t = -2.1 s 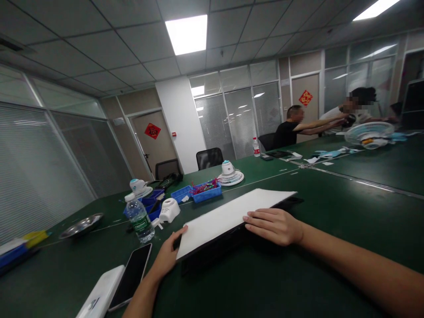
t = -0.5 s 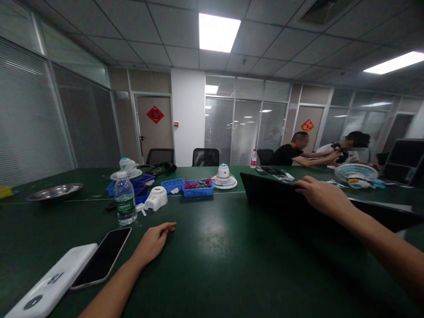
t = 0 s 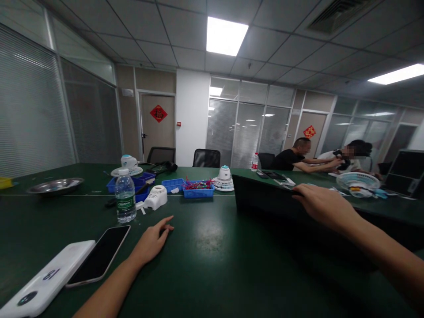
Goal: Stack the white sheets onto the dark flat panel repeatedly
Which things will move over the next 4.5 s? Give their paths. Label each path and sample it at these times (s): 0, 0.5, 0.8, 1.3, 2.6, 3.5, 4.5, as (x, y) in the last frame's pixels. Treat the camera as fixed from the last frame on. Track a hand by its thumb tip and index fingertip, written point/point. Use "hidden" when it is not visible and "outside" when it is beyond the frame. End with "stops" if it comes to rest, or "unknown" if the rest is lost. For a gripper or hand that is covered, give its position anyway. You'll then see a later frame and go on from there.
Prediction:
dark flat panel: (311, 215) (227, 259) (212, 255) (212, 247) stops
opaque white sheet: hidden (319, 241) (319, 241) (328, 226) (217, 243) stops
translucent white film sheet: hidden hidden hidden hidden (307, 219) (220, 241) (210, 244)
left hand: (170, 229)/(173, 218) (158, 217)/(168, 223) (171, 236)/(173, 228) (169, 230)/(170, 226) (163, 236)/(170, 225) (172, 226)/(170, 229) (164, 233)/(168, 225)
right hand: (297, 197)/(295, 193) (237, 311)/(226, 291) (251, 234)/(249, 219) (285, 213)/(285, 215) (282, 224)/(279, 219) (244, 268)/(234, 262) (282, 222)/(285, 222)

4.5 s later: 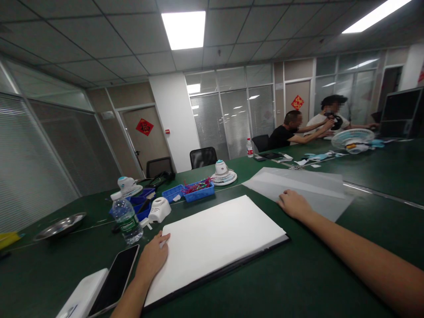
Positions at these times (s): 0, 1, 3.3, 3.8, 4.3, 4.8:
translucent white film sheet: (298, 192) (227, 226) hidden hidden hidden hidden
translucent white film sheet: (308, 180) (308, 180) hidden (212, 236) stops
left hand: (165, 244)/(169, 235) (163, 233)/(165, 234) unknown
right hand: (279, 201)/(283, 199) (251, 244)/(239, 231) unknown

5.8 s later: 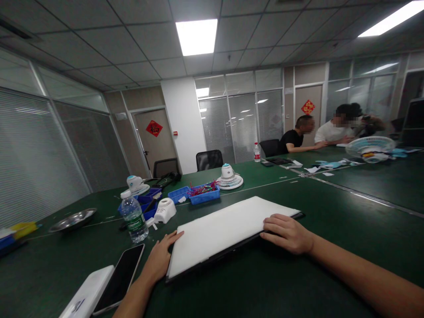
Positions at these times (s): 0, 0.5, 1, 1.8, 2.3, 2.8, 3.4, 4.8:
dark flat panel: (227, 236) (226, 232) (287, 206) (294, 212) (235, 243) (225, 248) stops
opaque white sheet: hidden hidden hidden hidden (326, 221) (319, 215) (312, 208) (224, 246)
left hand: (169, 253)/(181, 233) (171, 251)/(178, 231) (172, 249)/(173, 234) (174, 247)/(174, 234) (168, 237)/(172, 231) (181, 242)/(181, 250) (185, 250)/(188, 238) (181, 248)/(185, 237)
right hand: (272, 240)/(262, 237) (267, 225)/(259, 223) (293, 199)/(294, 193) (300, 209)/(299, 199) (262, 277)/(256, 268) unknown

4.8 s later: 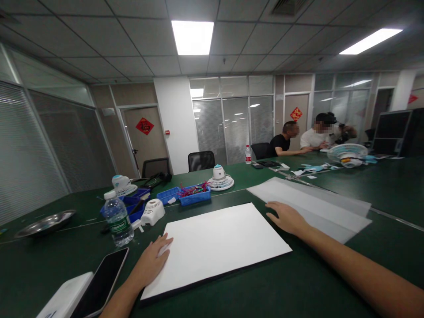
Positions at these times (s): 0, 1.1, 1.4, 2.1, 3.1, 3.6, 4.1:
translucent white film sheet: (308, 208) (278, 214) (259, 224) (215, 247) hidden hidden hidden
translucent white film sheet: hidden (302, 206) (302, 206) (301, 205) (255, 226) (218, 243) (215, 246)
left hand: (168, 250)/(172, 239) (166, 246)/(168, 242) (165, 238)/(166, 237) (169, 244)/(169, 240) (164, 239)/(166, 238) (170, 249)/(166, 236) (171, 248)/(167, 235)
right hand: (270, 216)/(267, 206) (267, 222)/(265, 221) unknown

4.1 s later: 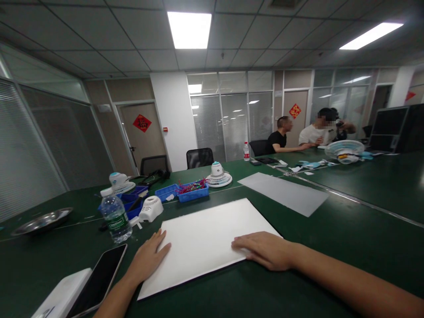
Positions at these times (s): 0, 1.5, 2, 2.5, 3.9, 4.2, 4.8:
dark flat panel: (211, 245) (211, 245) (211, 245) (211, 245) (211, 245) (207, 238) (214, 236)
translucent white film sheet: (285, 192) (194, 250) (206, 241) (207, 243) (205, 241) (205, 235) (213, 232)
left hand: (169, 245)/(164, 232) (159, 237)/(162, 232) (157, 232)/(161, 231) (164, 242)/(163, 233) (161, 244)/(162, 234) (149, 242)/(156, 228) (162, 249)/(169, 235)
right hand: (251, 260)/(234, 248) (253, 250)/(247, 247) (256, 252)/(261, 244) unknown

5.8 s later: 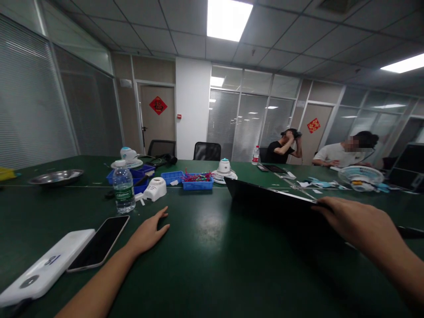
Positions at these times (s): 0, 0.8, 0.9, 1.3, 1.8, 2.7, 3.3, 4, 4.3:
dark flat panel: (305, 210) (266, 227) (255, 232) (220, 232) stops
opaque white sheet: hidden (327, 215) (327, 215) (327, 215) (327, 215) (334, 217) (342, 219) stops
translucent white film sheet: hidden hidden hidden hidden hidden hidden (304, 213) (217, 233) (206, 235)
left hand: (169, 224)/(166, 206) (170, 217)/(169, 208) (168, 212)/(168, 207) (174, 224)/(175, 213) (171, 221)/(172, 217) (167, 221)/(169, 217) (168, 220)/(169, 217) (172, 225)/(171, 214) (167, 221)/(168, 213)
right hand: (317, 210)/(318, 204) (302, 245)/(283, 234) (285, 257)/(266, 245) (269, 230)/(261, 219) (289, 216)/(287, 209) (294, 214)/(294, 207) (293, 206)/(291, 209) (257, 241)/(252, 239) (259, 243)/(247, 237)

